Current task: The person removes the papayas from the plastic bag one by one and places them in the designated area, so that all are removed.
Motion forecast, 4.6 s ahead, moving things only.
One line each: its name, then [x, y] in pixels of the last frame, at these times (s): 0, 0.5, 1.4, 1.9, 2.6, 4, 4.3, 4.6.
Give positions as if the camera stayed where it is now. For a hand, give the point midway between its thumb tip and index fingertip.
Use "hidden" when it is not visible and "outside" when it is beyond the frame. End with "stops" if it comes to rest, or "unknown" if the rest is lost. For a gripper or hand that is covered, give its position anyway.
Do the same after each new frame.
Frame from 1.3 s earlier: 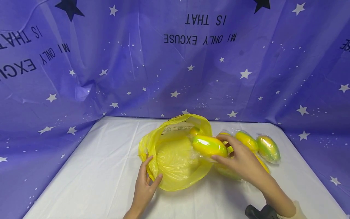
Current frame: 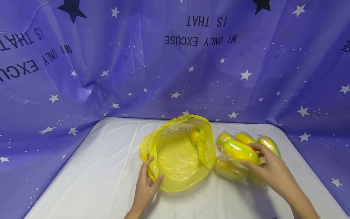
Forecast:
plastic-wrapped yellow-green papaya: [241, 152] [259, 153] [281, 164] [285, 169] [284, 172] stops
right hand: [246, 153] [265, 154] [289, 164] [292, 170] [291, 176] [273, 155] [249, 145] [229, 137]

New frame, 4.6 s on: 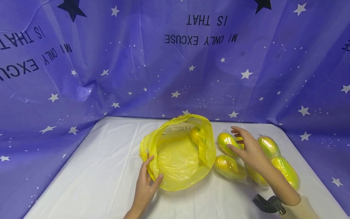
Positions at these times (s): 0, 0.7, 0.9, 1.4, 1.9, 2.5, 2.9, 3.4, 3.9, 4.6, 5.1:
plastic-wrapped yellow-green papaya: [198, 137] [198, 137] hidden hidden hidden [197, 136] [197, 137] [197, 137] [192, 139] [198, 137] [207, 137]
right hand: [229, 137] [190, 134] [184, 136] [188, 136] [191, 136] [195, 137] [195, 137] [193, 137] [190, 139] [195, 138] [204, 138]

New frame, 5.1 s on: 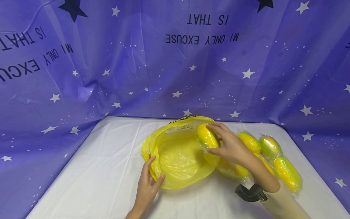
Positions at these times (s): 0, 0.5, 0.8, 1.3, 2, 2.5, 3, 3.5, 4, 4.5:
plastic-wrapped yellow-green papaya: [208, 137] [216, 138] [222, 139] [233, 142] [248, 147] [259, 150] [273, 151] [288, 151] [297, 153] [296, 155]
right hand: [206, 139] [214, 139] [220, 140] [231, 143] [249, 148] [259, 149] [274, 149] [290, 149] [300, 151] [299, 154]

